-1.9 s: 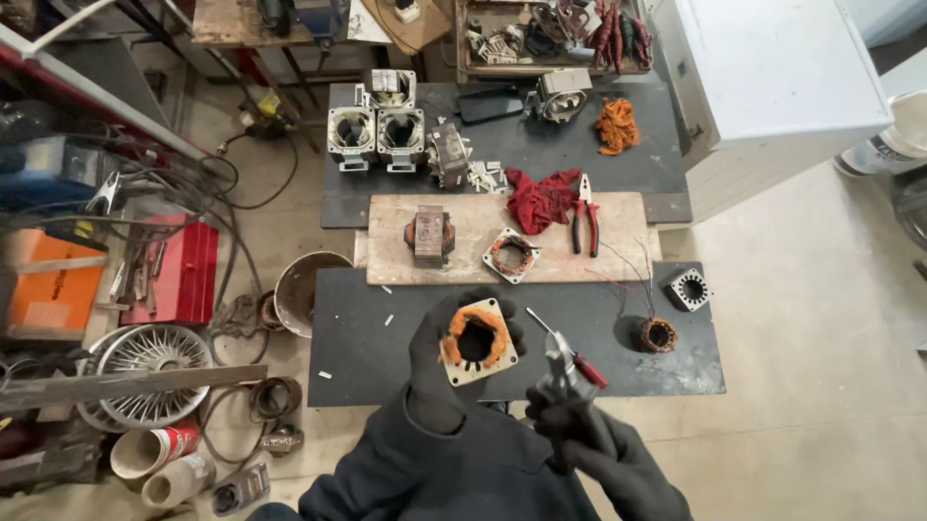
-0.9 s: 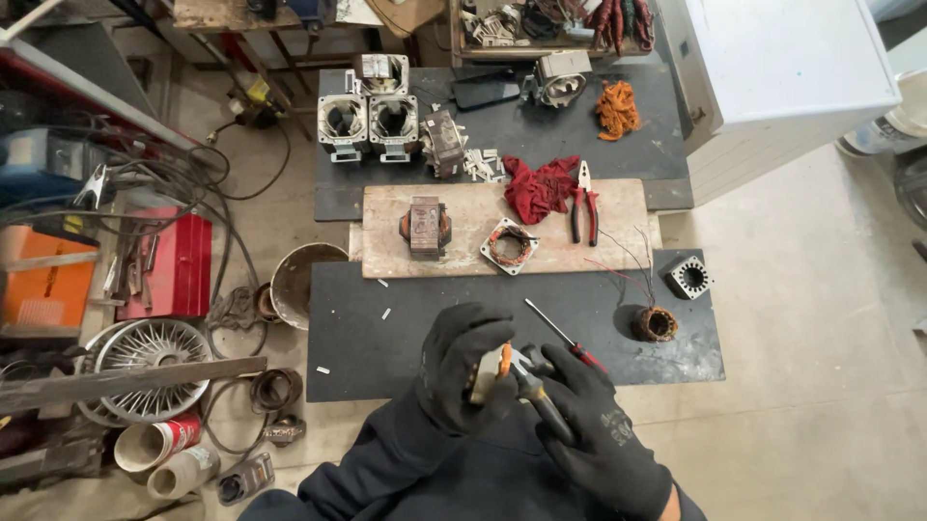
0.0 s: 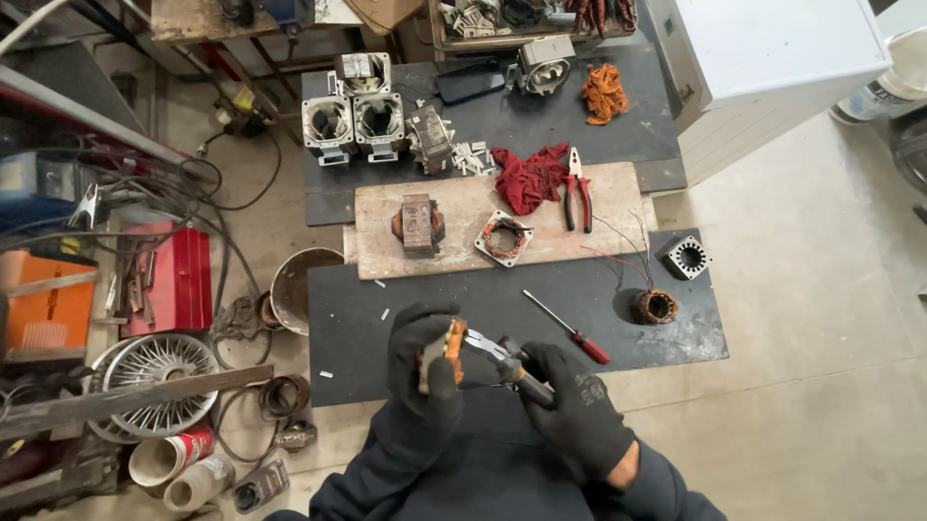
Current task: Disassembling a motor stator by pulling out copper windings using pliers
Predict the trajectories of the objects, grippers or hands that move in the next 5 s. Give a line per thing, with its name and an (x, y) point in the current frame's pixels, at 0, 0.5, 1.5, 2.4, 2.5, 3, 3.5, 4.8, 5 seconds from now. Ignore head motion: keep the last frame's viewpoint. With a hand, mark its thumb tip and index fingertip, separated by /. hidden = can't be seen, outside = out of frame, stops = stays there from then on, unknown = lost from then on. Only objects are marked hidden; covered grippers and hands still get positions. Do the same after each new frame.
pliers with dark grey handles: (513, 369) (514, 367) (521, 379) (526, 379) (526, 380) (525, 382) (525, 389) (504, 390) (526, 388)
left hand: (440, 357)/(447, 326) (432, 317)/(447, 296) (446, 325)/(460, 303) (451, 330)/(465, 308) (451, 330)/(465, 308) (451, 332)/(468, 310) (454, 340)/(472, 315) (431, 320)/(447, 303) (439, 325)/(458, 309)
right hand: (524, 388)/(521, 354) (515, 383)/(510, 383) (526, 394)/(512, 352) (532, 398)/(519, 355) (534, 399)/(518, 355) (529, 405)/(516, 364) (516, 406)/(515, 402) (511, 411)/(520, 385) (528, 396)/(518, 407)

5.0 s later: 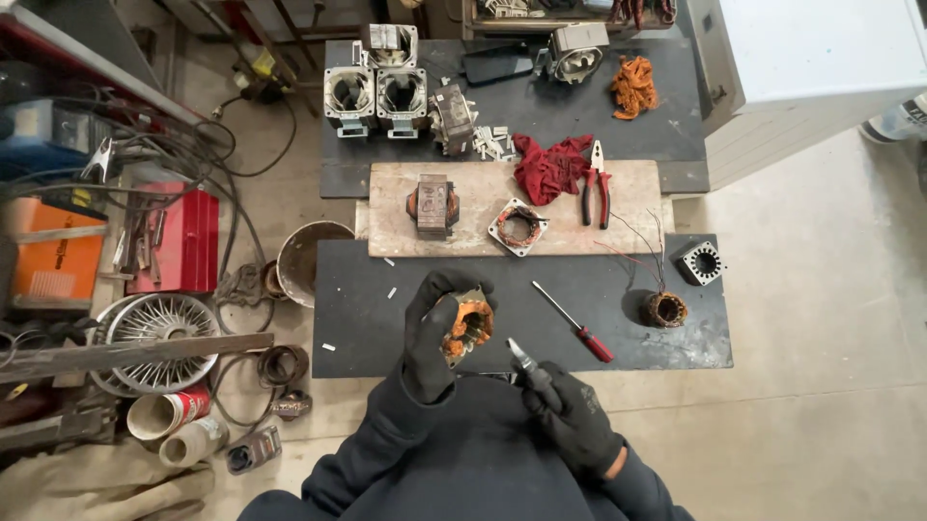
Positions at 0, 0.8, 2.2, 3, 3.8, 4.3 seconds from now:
square stator with orange copper windings: (466, 326) (475, 337) (469, 342) (479, 346) (469, 336) (470, 337)
left hand: (454, 302)/(473, 288) (474, 327)/(495, 305) (466, 325)/(490, 308) (480, 335)/(502, 317) (462, 317)/(486, 299) (455, 309)/(481, 301)
right hand: (534, 383)/(523, 393) (532, 400)/(536, 377) (533, 392)/(527, 348) (522, 393)/(530, 398) (534, 393)/(528, 360) (541, 386)/(512, 361)

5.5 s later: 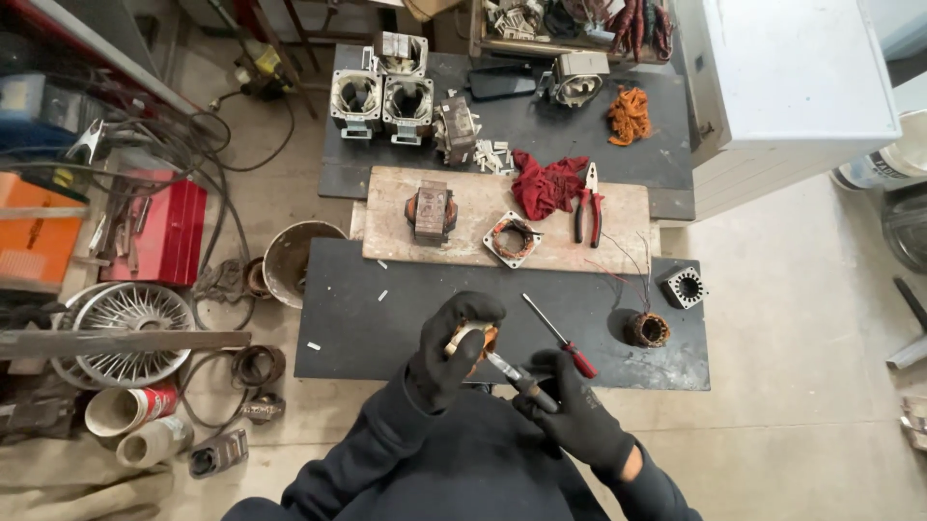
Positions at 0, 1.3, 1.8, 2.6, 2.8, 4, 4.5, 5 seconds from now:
square stator with orange copper windings: (472, 342) (468, 338) (466, 336) (455, 310) (446, 310) (367, 315) (388, 326) (449, 331)
pliers with dark grey handles: (521, 382) (519, 375) (512, 376) (494, 347) (481, 345) (430, 364) (449, 378) (499, 381)
left hand: (477, 331)/(496, 312) (466, 321)/(486, 308) (472, 332)/(488, 314) (455, 294)/(469, 285) (447, 294)/(456, 286) (362, 295)/(388, 288) (388, 313)/(413, 303) (449, 317)/(470, 307)
right hand: (518, 402)/(534, 363) (520, 400)/(509, 383) (508, 403)/(523, 363) (493, 357)/(505, 366) (480, 361)/(483, 348) (430, 378)/(444, 379) (446, 398)/(442, 378) (490, 401)/(516, 346)

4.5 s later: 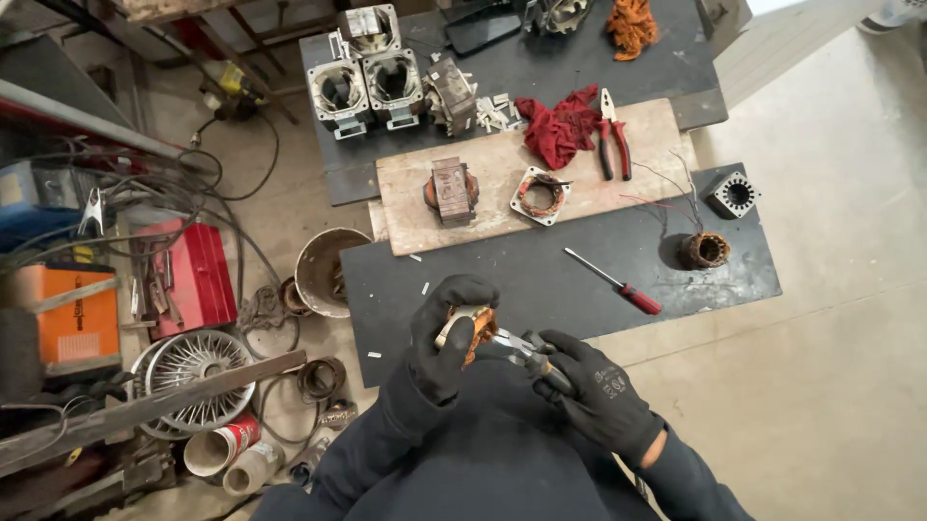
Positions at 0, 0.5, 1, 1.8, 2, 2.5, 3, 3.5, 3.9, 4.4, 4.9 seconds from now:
square stator with orange copper windings: (469, 330) (536, 320) (578, 303) (596, 286) (582, 287) (529, 309) (500, 320) (501, 312) (440, 293) (484, 309) (492, 310)
pliers with dark grey handles: (535, 360) (580, 346) (619, 325) (637, 316) (626, 313) (589, 332) (564, 338) (560, 339) (586, 324) (561, 329) (559, 333)
left hand: (466, 318)/(486, 299) (534, 307)/(549, 289) (571, 272)/(579, 261) (595, 270)/(599, 254) (582, 271)/(592, 250) (529, 299)/(543, 273) (501, 310)/(516, 286) (502, 300)/(518, 282) (422, 285)/(437, 260) (474, 297)/(492, 273) (484, 298)/(505, 274)
right hand: (538, 380)/(528, 361) (578, 369)/(588, 307) (615, 324)/(633, 337) (649, 337)/(633, 325) (636, 333)/(627, 325) (599, 356)/(586, 334) (577, 361)/(566, 341) (550, 356)/(569, 362) (598, 358)/(574, 336) (568, 353)/(558, 344) (565, 357)/(543, 326)

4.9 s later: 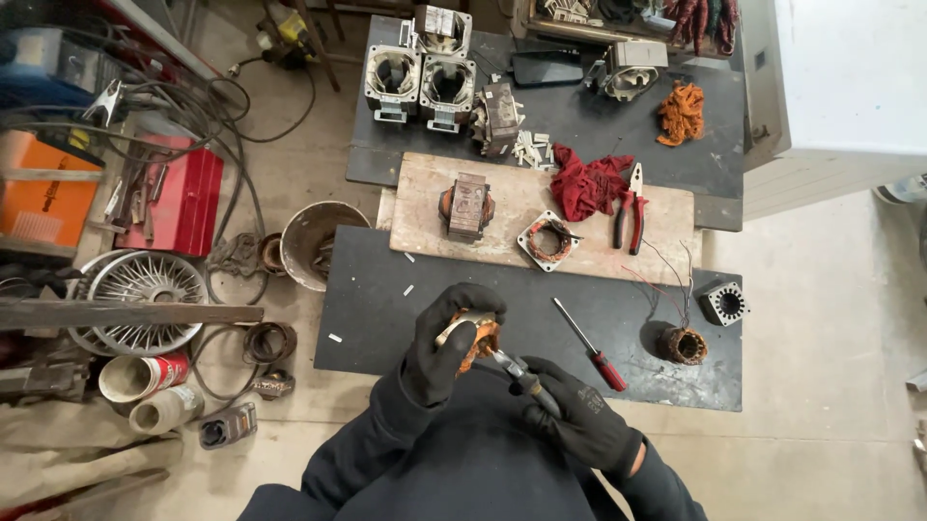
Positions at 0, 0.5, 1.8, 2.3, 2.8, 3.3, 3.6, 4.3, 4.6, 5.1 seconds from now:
square stator with orange copper windings: (472, 337) (474, 334) (443, 319) (470, 341) (478, 339) (482, 350) (425, 307) (471, 340) (490, 359) (489, 360)
pliers with dark grey handles: (526, 381) (524, 381) (541, 360) (525, 380) (532, 380) (532, 390) (552, 373) (524, 384) (531, 391) (518, 363)
left hand: (469, 324)/(497, 307) (476, 320)/(500, 304) (425, 302)/(447, 283) (465, 324)/(492, 309) (484, 332)/(504, 318) (477, 320)/(499, 313) (406, 285)/(429, 269) (474, 331)/(492, 313) (500, 355)/(515, 333) (498, 354)/(506, 328)
right hand: (525, 407)/(513, 368) (526, 408)/(518, 396) (537, 378)/(516, 365) (525, 405)/(503, 377) (525, 402)/(541, 362) (509, 407)/(525, 399) (535, 401)/(536, 384) (520, 411)/(507, 394) (525, 409)/(516, 391) (511, 375)/(524, 372)

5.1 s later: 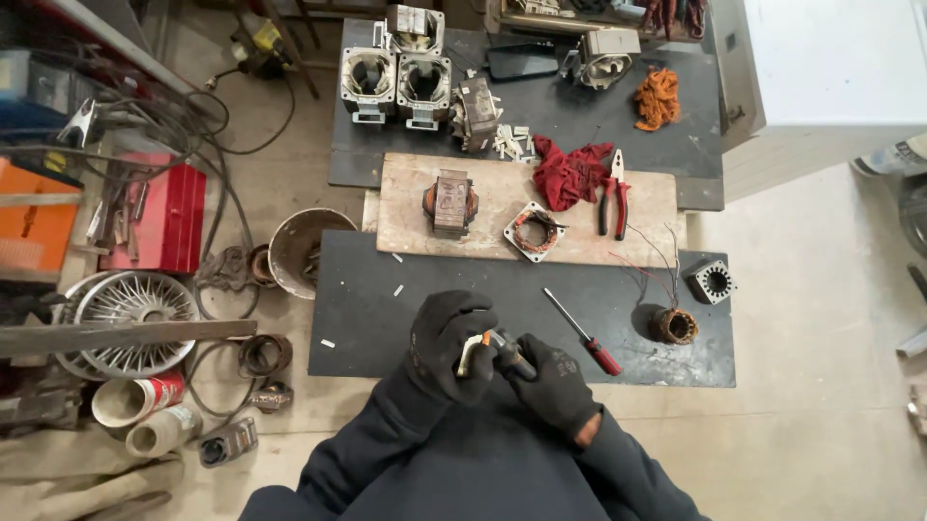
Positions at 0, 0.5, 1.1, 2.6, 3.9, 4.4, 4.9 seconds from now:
square stator with orange copper windings: (475, 352) (459, 332) (456, 322) (469, 315) (454, 318) (449, 318) (462, 333)
pliers with dark grey handles: (510, 355) (506, 367) (513, 369) (505, 353) (493, 354) (493, 343) (518, 361)
left hand: (484, 345)/(491, 319) (452, 307)/(471, 290) (447, 291)/(472, 290) (480, 309)/(485, 284) (449, 297)/(469, 294) (443, 290)/(457, 275) (451, 311)/(466, 285)
right hand: (504, 367)/(517, 364) (499, 381)/(510, 372) (516, 396)/(518, 397) (495, 374)/(498, 374) (488, 375)/(486, 362) (502, 363)/(505, 342) (519, 371)/(501, 335)

